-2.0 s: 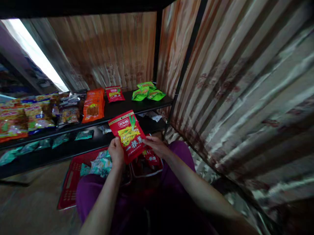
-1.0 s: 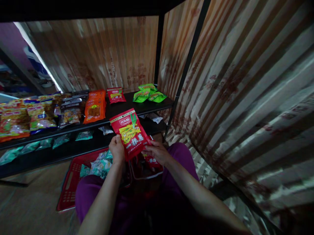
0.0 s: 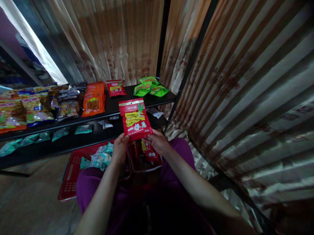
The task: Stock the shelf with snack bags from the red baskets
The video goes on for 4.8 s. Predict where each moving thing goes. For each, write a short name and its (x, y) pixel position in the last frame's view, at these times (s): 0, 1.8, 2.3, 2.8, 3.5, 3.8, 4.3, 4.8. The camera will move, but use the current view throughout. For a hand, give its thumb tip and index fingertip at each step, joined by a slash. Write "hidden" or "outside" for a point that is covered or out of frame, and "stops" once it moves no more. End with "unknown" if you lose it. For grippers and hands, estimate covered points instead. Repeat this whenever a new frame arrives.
red snack bag with yellow sticks pictured: (135, 119) (128, 126) (129, 130) (133, 133) (138, 142) (138, 141) (137, 141) (140, 138)
left hand: (131, 135)/(131, 133) (118, 133)/(121, 130) (119, 134)/(122, 133) (124, 133)/(124, 129) (126, 141)/(127, 137) (125, 137)/(127, 133) (126, 134)/(126, 132) (133, 143)/(132, 139)
right hand: (147, 135)/(146, 131) (134, 156)/(128, 146) (148, 131)/(144, 127) (148, 130)/(145, 129) (147, 128)/(147, 127) (148, 128)/(146, 126) (148, 130)/(145, 125) (147, 125)/(147, 121)

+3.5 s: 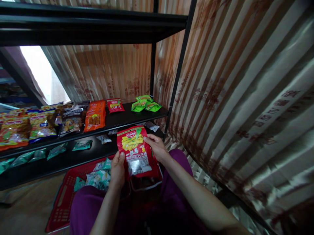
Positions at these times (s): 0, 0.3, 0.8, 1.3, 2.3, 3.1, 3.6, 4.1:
red snack bag with yellow sticks pictured: (135, 151) (136, 151) (135, 151) (137, 148) (130, 141) (134, 132) (135, 134) (132, 136)
left hand: (125, 151)/(126, 148) (124, 147)/(125, 144) (125, 144)/(124, 143) (131, 153)/(130, 150) (130, 155)/(129, 150) (143, 162)/(143, 150) (127, 149)/(128, 148) (125, 149)/(126, 151)
right hand: (143, 138)/(143, 138) (144, 138)/(143, 137) (144, 140)/(142, 136) (143, 136)/(143, 133) (142, 144)/(143, 143) (140, 146)/(137, 141) (142, 144)/(141, 142) (140, 152)/(139, 142)

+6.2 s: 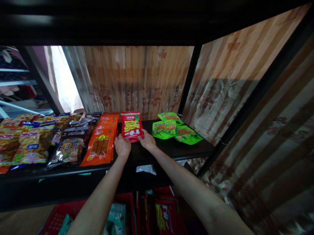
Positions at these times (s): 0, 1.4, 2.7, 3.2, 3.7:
left hand: (126, 138)/(121, 135) (129, 125)/(126, 124) (127, 122)/(124, 122) (128, 123)/(123, 120) (132, 125)/(127, 122)
right hand: (139, 137)/(142, 130) (138, 125)/(137, 121) stops

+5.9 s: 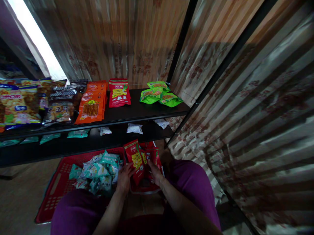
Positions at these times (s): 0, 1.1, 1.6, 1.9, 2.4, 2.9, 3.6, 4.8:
red snack bag with yellow sticks pictured: (135, 161) (142, 168) (143, 171) (143, 167) (134, 157) (142, 148) (142, 146) (139, 149)
left hand: (128, 165)/(131, 165) (131, 151)/(131, 150) (132, 152)/(133, 150) (134, 167)/(134, 162) (125, 156)/(126, 153) (137, 165)/(134, 162) unknown
right hand: (148, 161)/(145, 162) (151, 163)/(147, 159) (156, 148)/(151, 147) (154, 144)/(151, 145) (150, 163)/(146, 160) (153, 157)/(150, 154) (152, 153)/(149, 151) (150, 162)/(146, 153)

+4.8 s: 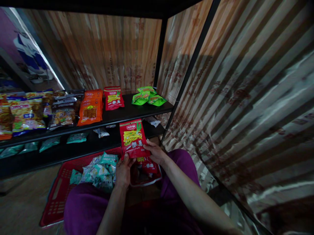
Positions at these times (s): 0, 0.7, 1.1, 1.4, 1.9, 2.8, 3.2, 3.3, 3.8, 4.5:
red snack bag with yellow sticks pictured: (133, 138) (133, 138) (134, 137) (135, 137) (125, 138) (137, 156) (137, 155) (137, 155) (133, 150) (128, 146)
left hand: (129, 153)/(129, 153) (125, 156)/(122, 154) (134, 157)/(133, 148) (139, 158)/(137, 150) (133, 148)/(129, 145) (129, 158)/(132, 157) (127, 158)/(130, 157) (127, 157)/(130, 156) (124, 154)/(126, 152) (119, 150)/(121, 148)
right hand: (142, 146)/(140, 141) (144, 156)/(141, 140) (144, 157)/(141, 141) (144, 156)/(142, 141) (137, 164)/(128, 153) (143, 138)/(142, 136) (143, 138)/(142, 136) (143, 137)/(141, 137) (143, 143)/(141, 142) (142, 151)/(140, 150)

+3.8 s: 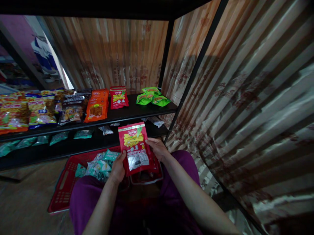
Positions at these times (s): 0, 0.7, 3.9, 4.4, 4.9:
red snack bag with yellow sticks pictured: (135, 148) (130, 143) (143, 130) (139, 126) (133, 125)
left hand: (126, 151)/(128, 149) (122, 146)/(124, 145) (128, 142)/(128, 140) (132, 140)/(131, 138) (129, 139)/(126, 137)
right hand: (145, 141)/(143, 141) (143, 149)/(141, 148) (150, 136)/(146, 134) (146, 132)/(143, 131) (143, 139)/(141, 131)

